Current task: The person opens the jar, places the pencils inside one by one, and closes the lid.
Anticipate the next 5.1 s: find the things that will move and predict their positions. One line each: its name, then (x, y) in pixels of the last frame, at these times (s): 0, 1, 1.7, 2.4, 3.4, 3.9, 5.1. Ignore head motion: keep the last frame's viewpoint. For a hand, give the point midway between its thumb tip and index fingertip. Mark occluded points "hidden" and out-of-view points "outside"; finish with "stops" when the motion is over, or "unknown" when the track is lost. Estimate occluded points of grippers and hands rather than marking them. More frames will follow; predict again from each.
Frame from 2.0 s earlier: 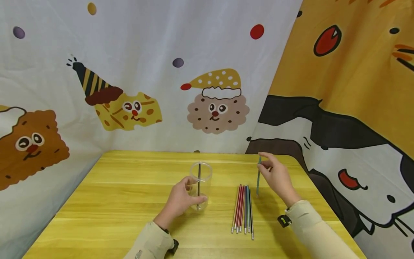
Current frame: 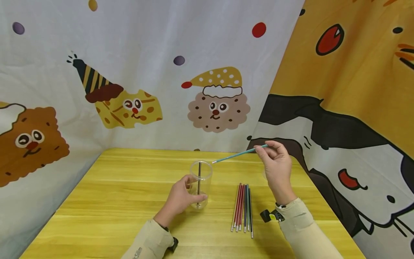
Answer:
teal pencil: (240, 154) (238, 155) (236, 156) (225, 160) (204, 181) (202, 183) (201, 184)
right hand: (262, 146) (261, 147) (259, 148) (245, 145) (204, 163) (204, 166) (202, 168)

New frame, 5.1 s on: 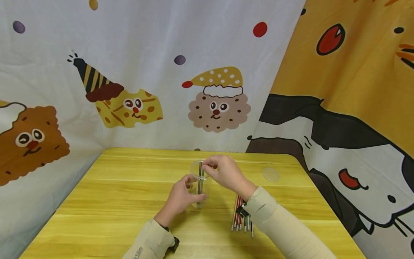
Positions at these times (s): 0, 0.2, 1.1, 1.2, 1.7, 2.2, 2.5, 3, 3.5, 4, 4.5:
black pencil: (251, 222) (251, 222) (251, 222) (251, 222) (251, 222) (251, 222) (251, 222) (251, 222) (256, 209) stops
right hand: (203, 168) (203, 166) (206, 164) (208, 162) (242, 173) (253, 189) stops

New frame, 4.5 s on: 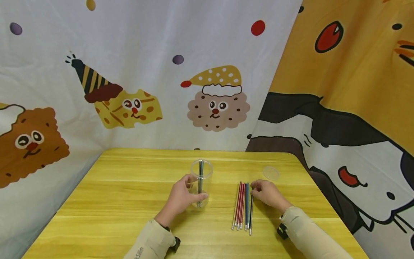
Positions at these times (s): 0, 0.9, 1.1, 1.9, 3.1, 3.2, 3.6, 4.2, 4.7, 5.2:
black pencil: (251, 209) (256, 213) (255, 213) (256, 214) (260, 214) (260, 214) (262, 212) (261, 211) (259, 209) (260, 205)
right hand: (252, 190) (254, 190) (253, 190) (252, 192) (254, 193) (254, 192) (255, 191) (256, 187) (255, 183) (258, 177)

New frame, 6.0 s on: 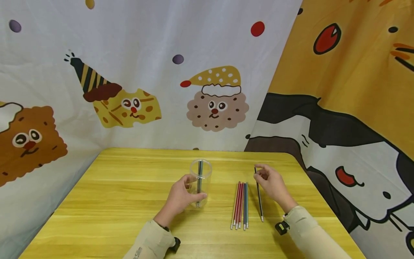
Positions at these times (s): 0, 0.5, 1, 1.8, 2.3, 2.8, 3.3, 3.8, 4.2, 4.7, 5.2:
black pencil: (259, 194) (258, 191) (257, 187) (257, 186) (258, 187) (256, 182) (253, 181) (251, 181) (251, 180) (246, 161) (231, 149)
right hand: (256, 171) (257, 169) (258, 167) (260, 167) (261, 168) (262, 166) (257, 167) (253, 168) (253, 167) (260, 151) (247, 137)

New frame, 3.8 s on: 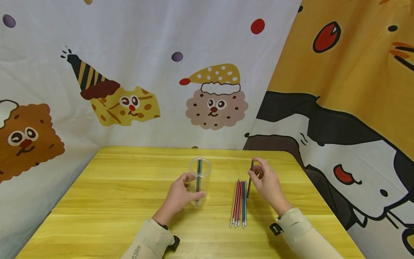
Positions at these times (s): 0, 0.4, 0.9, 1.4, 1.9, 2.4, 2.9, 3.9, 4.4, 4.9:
black pencil: (250, 179) (250, 178) (245, 160) (231, 148) (206, 174) (202, 180) stops
right hand: (252, 167) (252, 165) (260, 150) (247, 135) (208, 153) (202, 160) (202, 162) (202, 162) (202, 161) (220, 160)

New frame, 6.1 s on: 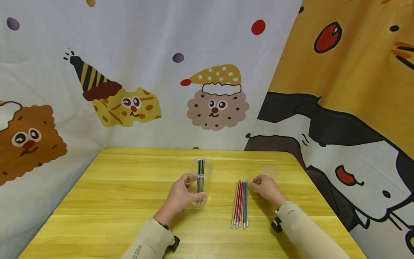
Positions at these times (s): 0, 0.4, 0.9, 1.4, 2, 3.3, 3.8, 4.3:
teal pencil: (247, 204) (247, 204) (247, 204) (246, 204) (247, 204) (261, 205) stops

